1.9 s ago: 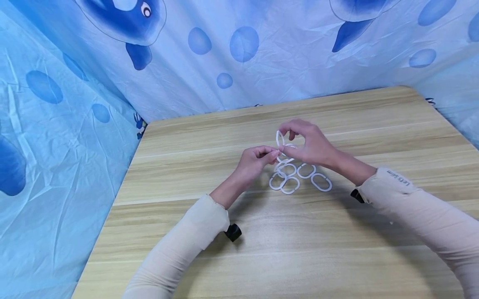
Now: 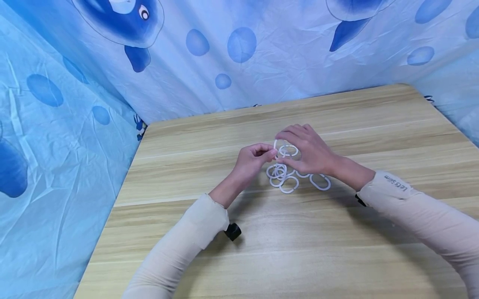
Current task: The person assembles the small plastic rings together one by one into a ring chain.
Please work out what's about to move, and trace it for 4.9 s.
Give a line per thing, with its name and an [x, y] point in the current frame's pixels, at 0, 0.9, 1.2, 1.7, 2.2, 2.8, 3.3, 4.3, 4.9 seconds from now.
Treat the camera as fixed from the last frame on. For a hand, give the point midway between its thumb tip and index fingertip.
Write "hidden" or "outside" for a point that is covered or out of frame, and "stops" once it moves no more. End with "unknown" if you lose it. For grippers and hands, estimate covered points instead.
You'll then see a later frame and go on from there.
right hand: [274, 149] [293, 143] [299, 151] [309, 163] [312, 180] [312, 187] [312, 187] [315, 182] [312, 180]

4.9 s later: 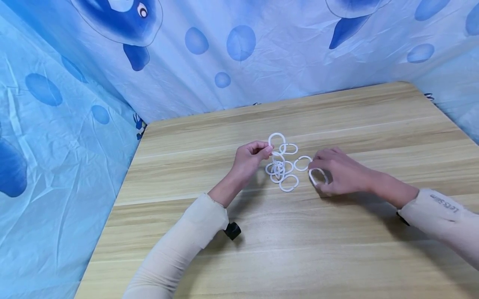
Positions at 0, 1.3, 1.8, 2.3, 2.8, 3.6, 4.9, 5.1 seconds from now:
white plastic ring: [318, 178] [294, 136] [289, 136] [289, 137] [285, 138] [282, 140] [277, 142] [277, 142]
right hand: [311, 179] [290, 131] [287, 133] [285, 132] [283, 134] [278, 135] [293, 136] [296, 138]

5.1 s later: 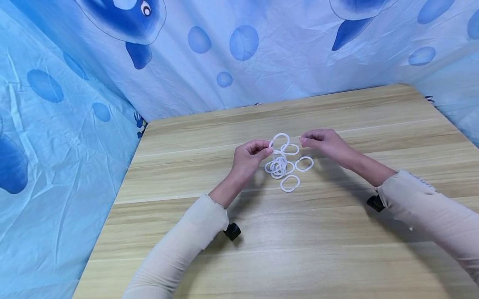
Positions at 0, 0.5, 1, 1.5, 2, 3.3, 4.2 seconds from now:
white plastic ring: [305, 164] [305, 164] [305, 164] [303, 164] [302, 163] [309, 144] [302, 137]
right hand: [298, 139] [299, 150] [304, 169] [301, 170] [297, 163] [304, 143] [296, 138]

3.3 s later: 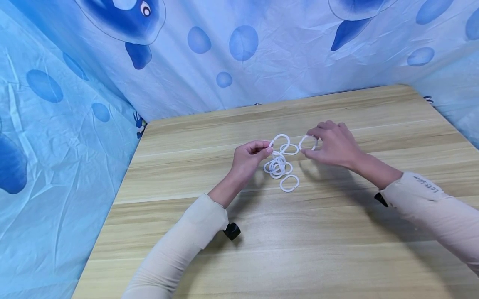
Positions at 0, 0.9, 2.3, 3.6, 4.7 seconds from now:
white plastic ring: [308, 144] [301, 137] [288, 146] [286, 150] [284, 147]
left hand: [269, 147] [272, 148] [275, 151] [275, 153] [278, 154]
right hand: [303, 143] [295, 138] [285, 147] [287, 152] [283, 146]

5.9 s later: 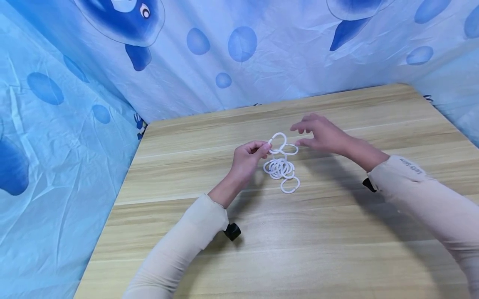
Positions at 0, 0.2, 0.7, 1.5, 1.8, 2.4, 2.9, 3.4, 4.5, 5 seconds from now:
white plastic ring: [289, 149] [289, 149] [289, 149] [290, 149] [290, 148] [292, 140] [294, 127] [293, 119] [280, 141] [282, 145]
right hand: [290, 137] [290, 140] [285, 147] [285, 154] [285, 151] [292, 137] [294, 122] [294, 114] [277, 134] [275, 139]

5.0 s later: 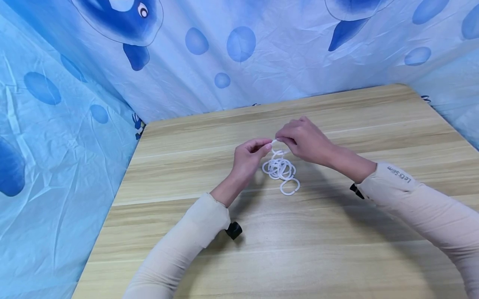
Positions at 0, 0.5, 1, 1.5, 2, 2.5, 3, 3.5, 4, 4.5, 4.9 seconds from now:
white plastic ring: [281, 145] [281, 148] [273, 141] stops
white plastic ring: [290, 186] [290, 186] [290, 186] [290, 186] [290, 186] [292, 187] [290, 192] [289, 195] [293, 191] [293, 192] [296, 169]
right hand: [274, 139] [277, 137] [292, 146] [290, 175] [288, 186] [289, 187] [288, 191] [286, 195] [289, 195] [289, 196] [289, 171]

